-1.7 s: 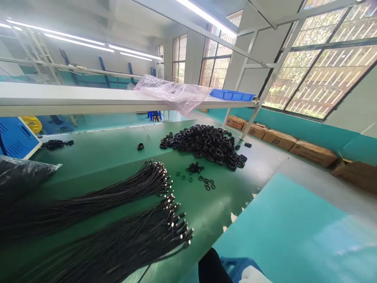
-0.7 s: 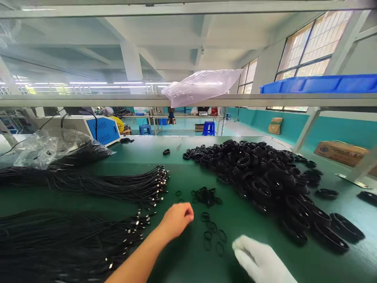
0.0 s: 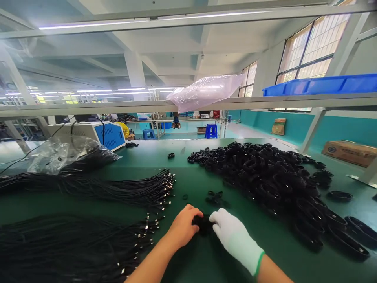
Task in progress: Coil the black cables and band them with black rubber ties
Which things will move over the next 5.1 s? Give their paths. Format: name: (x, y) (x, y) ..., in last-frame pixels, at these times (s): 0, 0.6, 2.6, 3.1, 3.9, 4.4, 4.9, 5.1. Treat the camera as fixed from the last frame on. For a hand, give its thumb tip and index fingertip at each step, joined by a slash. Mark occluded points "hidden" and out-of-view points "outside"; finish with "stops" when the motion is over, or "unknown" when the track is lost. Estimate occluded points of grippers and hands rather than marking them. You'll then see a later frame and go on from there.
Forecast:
small bunch of black rubber ties: (203, 223) (204, 224) hidden hidden (202, 216) stops
left hand: (195, 229)/(201, 219) (195, 232)/(198, 232) unknown

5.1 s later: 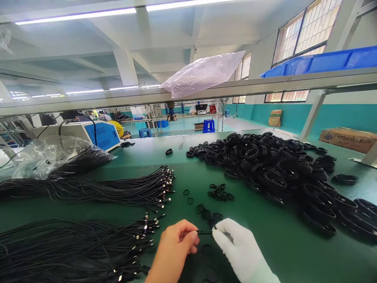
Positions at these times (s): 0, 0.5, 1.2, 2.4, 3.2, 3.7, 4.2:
small bunch of black rubber ties: (209, 215) (211, 217) (214, 219) (214, 219) (214, 219) (216, 218) (217, 221)
black rubber tie: hidden hidden (218, 224) (212, 245) hidden hidden hidden
left hand: (196, 233)/(198, 237) (197, 221)/(201, 218) (197, 219)/(193, 224) (208, 245)/(211, 251) (193, 226)/(197, 229) (210, 217)/(208, 215) (204, 212)/(203, 215)
right hand: (217, 231)/(221, 244) (217, 228)/(226, 243) (219, 215)/(219, 222) (210, 233)/(211, 235) (224, 243)/(219, 245) (227, 219)/(226, 229) (229, 216)/(222, 216)

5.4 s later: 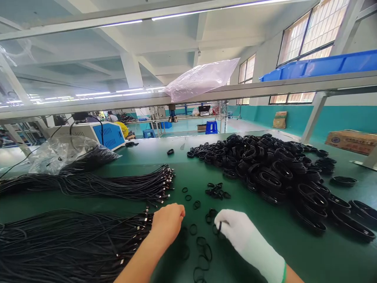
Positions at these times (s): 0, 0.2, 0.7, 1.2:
small bunch of black rubber ties: (211, 217) (212, 216) (218, 219) (223, 227)
left hand: (178, 219)/(183, 223) (202, 221)/(206, 220) (209, 209)/(207, 206) (203, 209)/(201, 207)
right hand: (227, 227)/(219, 229) (230, 231)/(217, 228) (230, 205)/(225, 202) (236, 201)/(229, 200)

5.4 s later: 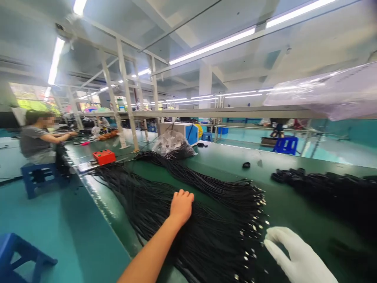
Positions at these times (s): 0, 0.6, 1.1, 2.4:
black cable: hidden (211, 188) outside outside
left hand: (196, 206)/(196, 201) (219, 191)/(218, 187) outside outside

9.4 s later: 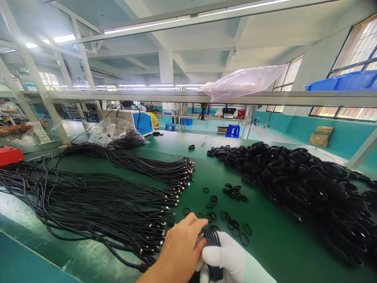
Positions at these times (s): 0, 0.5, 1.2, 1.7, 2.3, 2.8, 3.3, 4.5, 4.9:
black cable: (213, 252) (229, 229) (225, 230) (228, 221) (225, 231) (212, 239) (228, 243) (211, 234) (202, 232)
black rubber tie: (186, 211) (186, 211) (188, 211) (212, 230) hidden hidden (225, 240) hidden hidden
left hand: (200, 240)/(209, 227) (185, 224)/(191, 223) (183, 214)/(187, 212) (218, 223)/(209, 230) (197, 264)/(202, 258) (208, 270)/(214, 231) (206, 244)/(206, 253) (198, 215)/(213, 215) (189, 219)/(202, 208)
right hand: (203, 252)/(194, 258) (222, 219)/(214, 219) (214, 222)/(212, 218) (211, 219)/(215, 214) (219, 251)/(214, 234) unknown

